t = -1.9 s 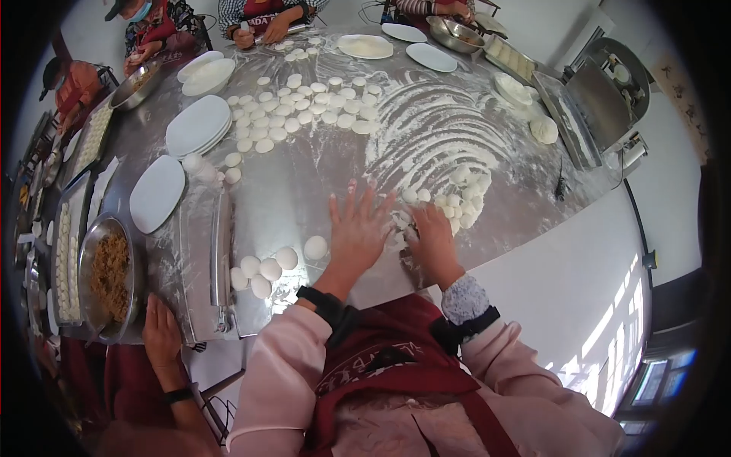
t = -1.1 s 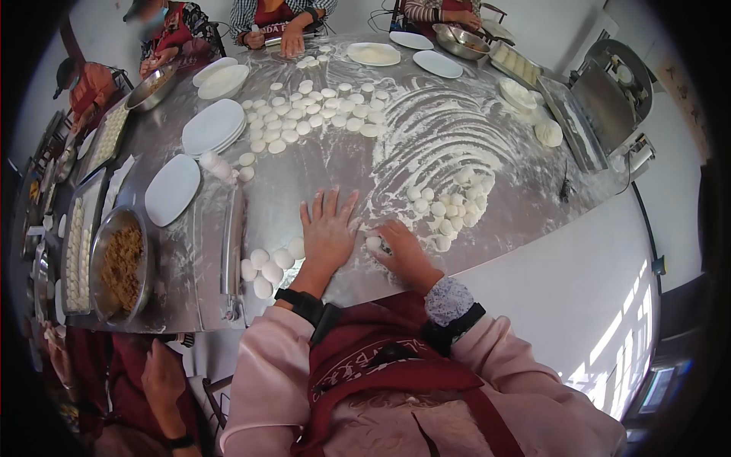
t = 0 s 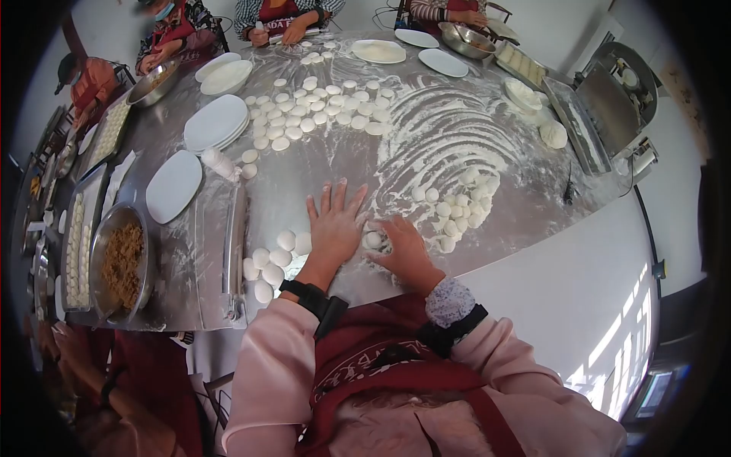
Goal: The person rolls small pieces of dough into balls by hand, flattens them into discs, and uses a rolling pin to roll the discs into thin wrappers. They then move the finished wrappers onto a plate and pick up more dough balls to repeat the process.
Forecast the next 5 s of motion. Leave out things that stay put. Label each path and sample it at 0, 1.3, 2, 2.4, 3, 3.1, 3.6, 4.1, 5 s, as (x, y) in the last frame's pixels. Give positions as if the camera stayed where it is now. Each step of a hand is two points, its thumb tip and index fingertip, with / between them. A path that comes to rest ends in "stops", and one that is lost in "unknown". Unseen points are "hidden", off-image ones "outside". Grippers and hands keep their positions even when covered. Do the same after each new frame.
small white dough piece: (371, 240) hidden (318, 262) stops
small white dough piece: hidden hidden (406, 237) hidden hidden hidden (342, 234) stops
small white dough piece: hidden hidden hidden (458, 230) (421, 236) (416, 236) hidden hidden (336, 218)
small white dough piece: hidden hidden hidden hidden hidden hidden hidden (414, 235) (354, 217)
left hand: (365, 215)/(364, 186) (405, 199)/(399, 164) (387, 213)/(386, 183) (428, 219)/(434, 188) (395, 210)/(393, 185) (394, 209)/(392, 183) (434, 220)/(440, 191) (398, 204)/(400, 176) (400, 210)/(400, 184)
right hand: (372, 253)/(377, 224) (409, 221)/(416, 200) (387, 251)/(392, 231) (446, 251)/(454, 233) (400, 248)/(409, 229) (396, 246)/(406, 227) (444, 243)/(450, 222) (407, 245)/(416, 228) (413, 245)/(422, 226)

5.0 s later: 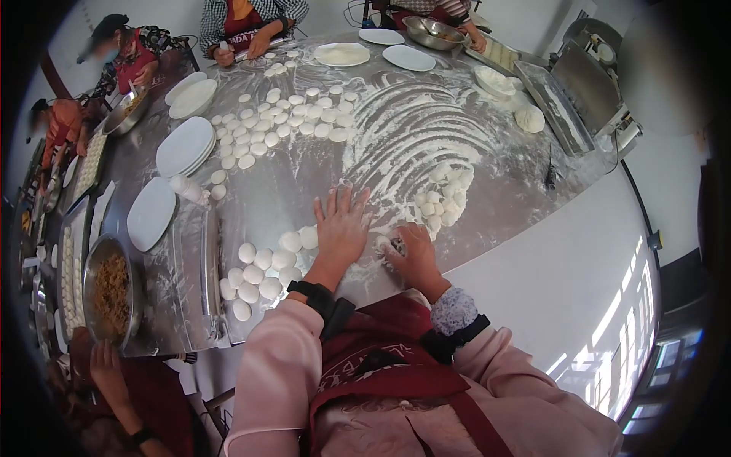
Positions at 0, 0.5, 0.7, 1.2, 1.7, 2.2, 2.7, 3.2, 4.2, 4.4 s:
small white dough piece: (382, 242) (332, 245) (312, 246) stops
left hand: (368, 217)/(365, 190) (388, 209)/(386, 176) (421, 226)/(424, 193) (384, 218)/(384, 189) (419, 220)/(418, 188) (392, 220)/(396, 197) (399, 229)/(404, 214) (397, 201)/(396, 173) (383, 221)/(388, 199) (369, 238)/(374, 215)
right hand: (384, 251)/(392, 231) (388, 247)/(397, 228) (430, 225)/(443, 210) (393, 252)/(403, 232) (432, 210)/(437, 189) (412, 234)/(416, 211) (430, 235)/(435, 220) (437, 221)/(447, 208) (416, 226)/(416, 195) (415, 236)/(408, 209)

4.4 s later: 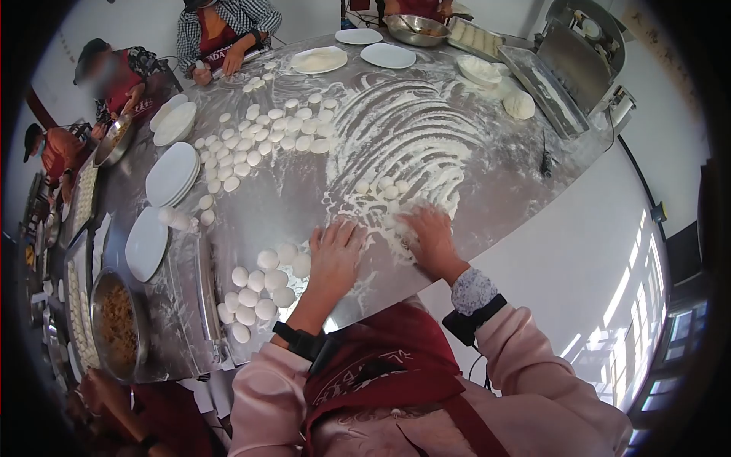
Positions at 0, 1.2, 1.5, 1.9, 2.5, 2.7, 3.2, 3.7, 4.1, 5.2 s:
small white dough piece: hidden hidden hidden hidden hidden hidden (393, 237) (366, 264) hidden hidden
left hand: (358, 251)/(361, 227) (328, 237)/(331, 211) (391, 230)/(381, 191) (366, 240)/(357, 207) (347, 236)/(344, 208) (353, 224)/(346, 191) (374, 232)/(371, 200) (357, 231)/(352, 202) (408, 234)/(408, 199) (395, 235)/(385, 199)
right hand: (407, 243)/(396, 217) (378, 259)/(370, 245) (412, 236)/(412, 216) (387, 226)/(387, 202) (359, 268)/(363, 244) (365, 266)/(364, 243) (393, 244)/(393, 220) (368, 273)/(369, 252) (421, 252)/(425, 229) (406, 222)/(406, 197)

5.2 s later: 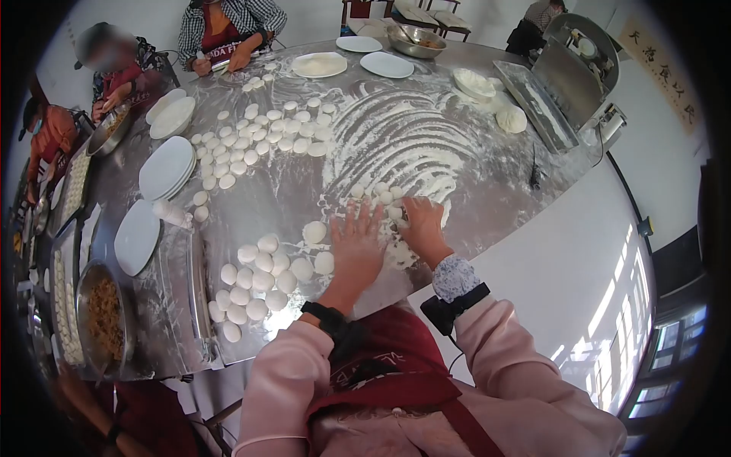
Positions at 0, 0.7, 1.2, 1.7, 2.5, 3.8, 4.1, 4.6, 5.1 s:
small white dough piece: hidden hidden (397, 221) (375, 258) (374, 261) hidden hidden hidden hidden
batch of white dough discs: (256, 283) (256, 283) (256, 283) (256, 283) (256, 283) (272, 235) (284, 183) (276, 188) (276, 188)
left hand: (389, 239)/(381, 204) (401, 236)/(404, 201) (375, 235)/(376, 205) (364, 232)/(365, 203) (363, 229)/(363, 200) (306, 276)/(279, 241) (333, 197)/(328, 169) (332, 231)/(330, 222) (343, 261)/(346, 246)
right hand: (399, 227)/(400, 203) (423, 229)/(435, 211) (393, 237)/(402, 211) (384, 261)/(387, 244) (382, 274)/(382, 248) (321, 255)/(317, 219) (367, 198)/(375, 165) (376, 246)/(374, 222) (380, 255)/(384, 237)

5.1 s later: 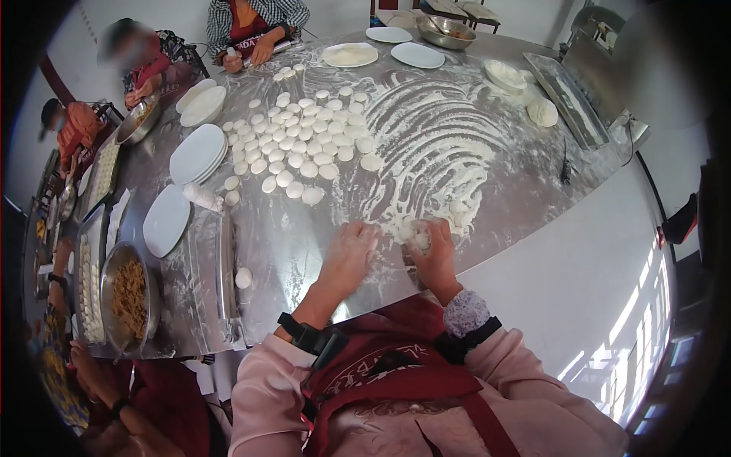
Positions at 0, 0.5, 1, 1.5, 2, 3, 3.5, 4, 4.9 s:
small white dough piece: hidden (359, 258) (351, 260) hidden hidden hidden hidden (305, 267) (305, 267)
small white dough piece: (420, 241) (394, 261) (392, 260) (389, 262) (366, 269) (359, 263) (359, 270) hidden hidden
left hand: (373, 247)/(376, 232) (363, 266)/(363, 250) (358, 279)/(358, 252) (385, 236)/(380, 200) (315, 238)/(308, 216) (326, 239)/(321, 217) (329, 239)/(325, 214) (384, 240)/(384, 210) (377, 229)/(376, 217)
right hand: (410, 243)/(414, 224) (386, 270)/(388, 247) (390, 271)/(388, 246) (388, 276)/(389, 245) (364, 280)/(364, 259) (366, 263)/(362, 247) (367, 283)/(358, 259) (402, 240)/(409, 218) (412, 241)/(418, 223)

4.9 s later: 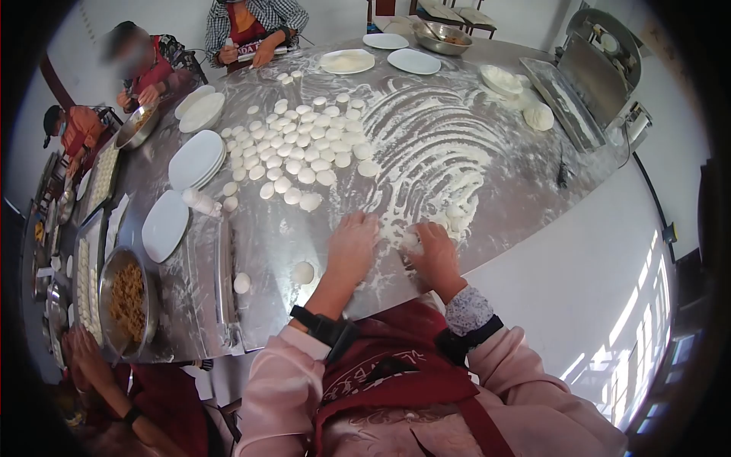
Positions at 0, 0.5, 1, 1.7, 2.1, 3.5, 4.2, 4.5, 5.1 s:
small white dough piece: hidden (377, 234) (364, 234) (366, 240) (306, 258) stops
left hand: (374, 235)/(373, 222) (377, 241)/(380, 226) (361, 239)/(364, 225) (372, 250)/(361, 231) (377, 199)/(362, 159) (418, 232)/(420, 202) (369, 236)/(362, 209) (400, 222)/(398, 183) (373, 230)/(368, 206)
right hand: (409, 246)/(415, 228) (411, 254)/(412, 236) (415, 250)/(415, 232) (412, 254)/(413, 233) (411, 258)/(412, 232) (444, 239)/(448, 214) (377, 270)/(380, 248) (410, 249)/(420, 225) (406, 256)/(415, 240)

